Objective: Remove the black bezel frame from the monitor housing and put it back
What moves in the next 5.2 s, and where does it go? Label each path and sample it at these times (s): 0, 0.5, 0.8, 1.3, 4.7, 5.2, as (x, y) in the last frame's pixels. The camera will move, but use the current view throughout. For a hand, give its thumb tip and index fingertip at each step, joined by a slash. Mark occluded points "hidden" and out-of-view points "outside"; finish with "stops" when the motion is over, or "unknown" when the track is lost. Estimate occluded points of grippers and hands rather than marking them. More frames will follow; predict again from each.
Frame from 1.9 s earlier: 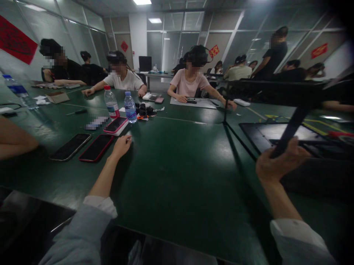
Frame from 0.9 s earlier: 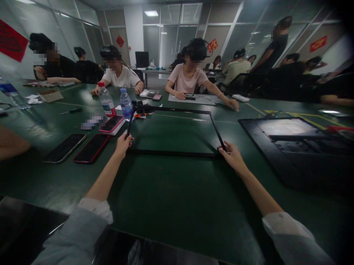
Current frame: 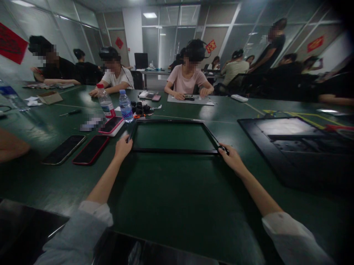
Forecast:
black bezel frame: (173, 135) (172, 137) (173, 136) (173, 136) (196, 96) (191, 122)
black monitor housing: (296, 147) (296, 147) (296, 147) (296, 147) (195, 138) (186, 134)
left hand: (131, 140)/(130, 136) (131, 142)/(130, 138) (136, 141)/(134, 136) (147, 148)/(142, 139) (143, 136)/(138, 134) (148, 143)/(143, 139)
right hand: (219, 149)/(217, 144) (218, 150)/(216, 145) (218, 150)/(217, 143) (218, 150)/(217, 144) (231, 153)/(234, 141) (243, 146)/(240, 144)

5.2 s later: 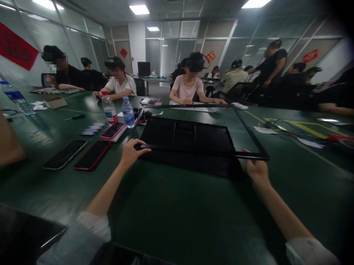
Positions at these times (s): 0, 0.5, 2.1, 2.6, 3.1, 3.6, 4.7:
black bezel frame: (192, 130) (192, 137) (180, 145) (181, 144) (180, 144) (180, 144) (184, 152)
black monitor housing: (188, 142) (181, 144) (181, 144) (181, 144) (181, 144) (181, 144) (182, 153)
left hand: (149, 149)/(145, 145) (154, 157)/(149, 151) (115, 135)/(100, 127) (137, 144)/(133, 138) (126, 137)/(118, 131) (135, 143)/(133, 141) (135, 144)/(133, 142)
right hand: (245, 154)/(242, 153) (240, 157)/(243, 149) (229, 160)/(233, 152) stops

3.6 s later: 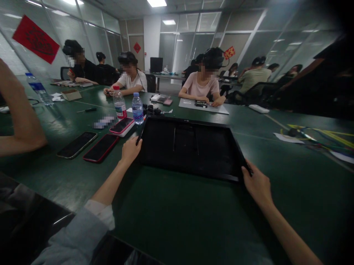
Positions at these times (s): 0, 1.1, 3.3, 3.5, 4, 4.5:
black bezel frame: (188, 146) (191, 154) (289, 135) (260, 130) (196, 130) (183, 147)
black monitor housing: (188, 146) (190, 156) (327, 174) stops
left hand: (142, 140)/(140, 138) (142, 141)/(140, 139) (139, 138)/(137, 133) (143, 137)/(138, 129) (142, 135)/(141, 132) (144, 145)/(144, 141)
right hand: (243, 167)/(246, 161) (242, 169)/(247, 161) (304, 174)/outside (299, 171)/outside (242, 167)/(248, 156) (241, 171)/(240, 166)

